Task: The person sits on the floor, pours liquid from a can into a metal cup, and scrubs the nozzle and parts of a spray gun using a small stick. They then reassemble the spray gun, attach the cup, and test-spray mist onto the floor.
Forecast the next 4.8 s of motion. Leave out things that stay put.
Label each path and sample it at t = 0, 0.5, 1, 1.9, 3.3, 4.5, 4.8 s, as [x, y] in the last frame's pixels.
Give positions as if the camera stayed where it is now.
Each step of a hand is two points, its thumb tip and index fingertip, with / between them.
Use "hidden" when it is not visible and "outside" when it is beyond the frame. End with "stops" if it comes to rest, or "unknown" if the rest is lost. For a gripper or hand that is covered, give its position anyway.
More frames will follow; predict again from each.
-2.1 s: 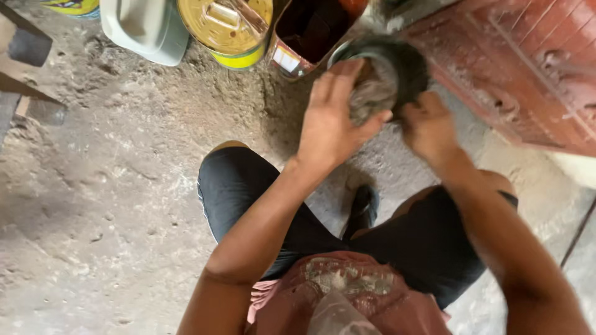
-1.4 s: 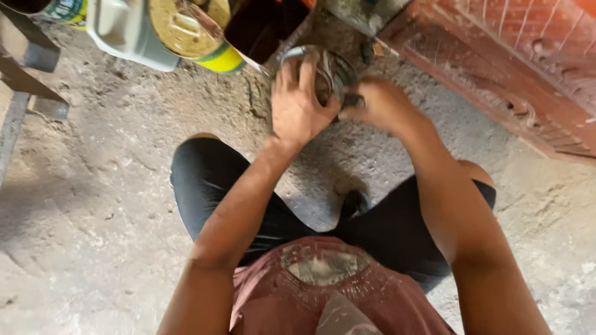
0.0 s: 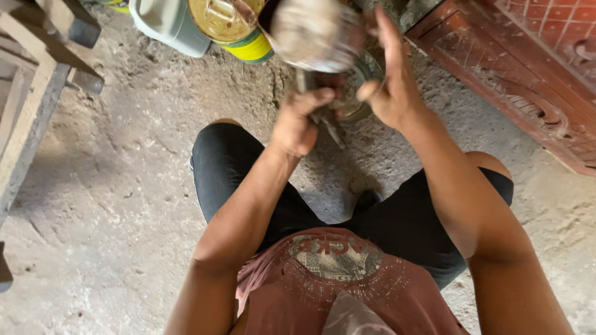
open green and yellow can: [356, 86] [399, 64] [416, 75] [432, 70] stops
spray gun with metal cup: [315, 61] [245, 37] [331, 57] [356, 86] [364, 79] [358, 75] [361, 83]
round paint-stained cup lid: [307, 28] [229, 12] [358, 38] [385, 71] [451, 35] hidden hidden
left hand: [327, 94]/[327, 70] [240, 44]/[258, 37] [328, 78]/[313, 59] [353, 105]/[347, 87] [349, 96]/[330, 58] [342, 93]/[322, 57] [342, 98]/[326, 60]
right hand: [365, 92]/[385, 18] [404, 107]/[398, 101] [397, 74]/[421, 45] [349, 89]/[363, 53] [459, 14]/outside [385, 95]/[372, 91] [389, 97]/[388, 96]

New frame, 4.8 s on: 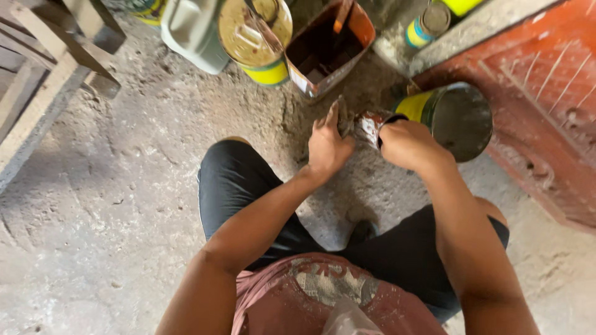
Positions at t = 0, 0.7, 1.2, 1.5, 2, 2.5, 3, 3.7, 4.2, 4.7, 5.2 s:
spray gun with metal cup: [365, 127] [378, 112] [354, 98] [337, 87] [293, 71] [234, 15] outside outside [229, 32] [233, 34] [239, 35]
small round spray nozzle cap: hidden [400, 121] [359, 125] [364, 101] hidden hidden hidden hidden hidden hidden hidden
left hand: [346, 139]/[333, 101] [350, 123]/[338, 82] [328, 118]/[310, 70] [304, 111]/[284, 68] [266, 105]/[253, 69] [214, 59]/[192, 24] [235, 6]/outside [245, 16]/outside [218, 62]/[205, 37] [225, 65]/[214, 43] [231, 67]/[222, 46]
right hand: [390, 143]/[389, 142] [416, 119]/[412, 114] [373, 132]/[358, 134] [373, 104]/[383, 86] [294, 80]/[292, 68] outside outside outside outside outside outside

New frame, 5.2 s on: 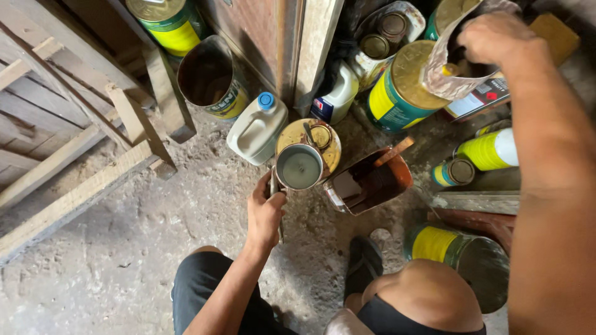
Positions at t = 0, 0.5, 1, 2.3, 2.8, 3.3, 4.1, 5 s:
spray gun with metal cup: [294, 168] [294, 174] [296, 174] [312, 144] [277, 196] [280, 221] [267, 231] [272, 234]
small wooden-handled brush: hidden hidden hidden outside hidden hidden [299, 245] [332, 257]
left hand: [282, 196]/[276, 171] [282, 201]/[276, 176] [284, 203]/[280, 178] [298, 174]/[290, 143] [266, 210]/[260, 180] [255, 216]/[275, 203] [251, 220]/[261, 205] [270, 245]/[269, 244]
right hand: [468, 54]/[461, 52] [473, 55]/[464, 46] [464, 54]/[461, 45] [555, 4]/[560, 1] unknown

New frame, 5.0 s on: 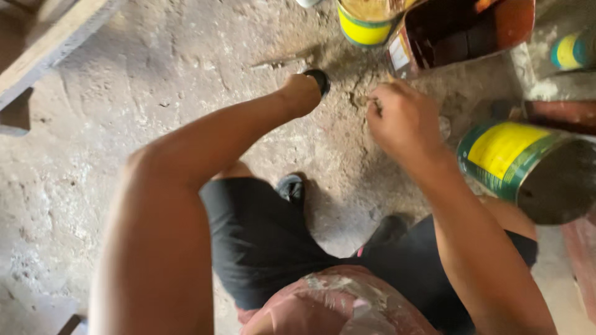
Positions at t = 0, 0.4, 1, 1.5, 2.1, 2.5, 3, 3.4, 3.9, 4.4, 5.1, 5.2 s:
small round spray nozzle cap: hidden hidden hidden [304, 66] [312, 70] [325, 79] [306, 59] [306, 52] [321, 60] [322, 56] [329, 56] [329, 59]
small wooden-handled brush: [380, 98] [388, 90] [376, 73] [347, 84] [344, 77] [313, 99] [381, 81] [318, 85] [320, 88] [346, 78] [351, 73] [345, 80]
left hand: [309, 98]/[308, 97] [307, 87]/[307, 87] [315, 78]/[318, 71] [303, 69]/[307, 54] [310, 73]/[310, 59] [323, 79]/[320, 73] [311, 70]/[303, 53] [308, 61]/[304, 42] [320, 65]/[320, 49] [326, 67]/[322, 48] [333, 65]/[330, 44] [332, 65]/[331, 46]
right hand: [373, 100]/[375, 96] [386, 96]/[391, 94] [366, 68]/[375, 67] [340, 87]/[340, 76] [339, 77]/[344, 70] [319, 112]/[312, 106] [381, 71]/[381, 73] [310, 82]/[310, 82] [316, 86]/[314, 75] [337, 77]/[336, 68] [350, 76]/[347, 69] [343, 79]/[342, 72]

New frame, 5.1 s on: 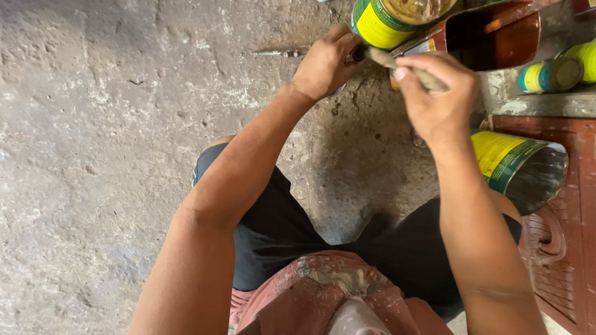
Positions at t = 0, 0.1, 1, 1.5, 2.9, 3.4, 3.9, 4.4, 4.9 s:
small round spray nozzle cap: [359, 53] [356, 56] [355, 60] [336, 44] [347, 70] [353, 67] [349, 62] [352, 64] [356, 64]
small wooden-handled brush: [406, 69] [396, 76] [398, 75] [384, 82] [354, 92] [388, 74] [378, 83] [390, 74] [390, 77]
left hand: [360, 62]/[363, 41] [357, 63]/[361, 43] [352, 67]/[352, 51] [337, 54]/[331, 36] [343, 72]/[347, 63] [350, 73]/[347, 57] [349, 66]/[351, 51] [354, 69]/[356, 50] [353, 67]/[358, 50]
right hand: [403, 72]/[403, 65] [394, 75]/[395, 68] [389, 82]/[391, 74] [377, 81]/[381, 76] [363, 93]/[360, 89] [387, 67]/[385, 71] [370, 85]/[370, 75] [376, 75]/[377, 68] [379, 79]/[380, 70]

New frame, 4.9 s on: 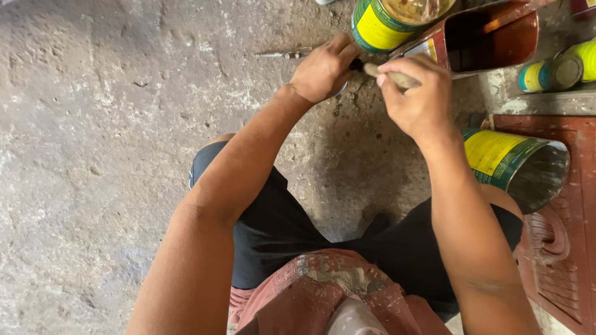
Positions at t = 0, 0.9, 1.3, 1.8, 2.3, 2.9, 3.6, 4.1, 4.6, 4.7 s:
small round spray nozzle cap: [356, 64] [345, 67] [344, 56] [340, 51] [335, 50] [321, 55] [335, 56] [347, 60] stops
small wooden-handled brush: [389, 75] [363, 88] [406, 73] [391, 78] [383, 80] [344, 81] [389, 79] [382, 76] [381, 81] [385, 83]
left hand: [353, 67]/[358, 51] [351, 70]/[353, 54] [341, 64]/[350, 46] [345, 60]/[345, 40] [340, 59]/[342, 41] [321, 61]/[328, 42] [340, 65]/[337, 46] [343, 64]/[347, 52] [352, 64]/[347, 52] [352, 66]/[348, 53]
right hand: [379, 78]/[379, 69] [362, 86]/[361, 80] [398, 70]/[399, 66] [388, 77]/[390, 71] [382, 79]/[385, 74] [340, 81]/[340, 75] [379, 78]/[384, 72] [371, 76]/[375, 71] [376, 79]/[380, 73] [379, 79]/[384, 73]

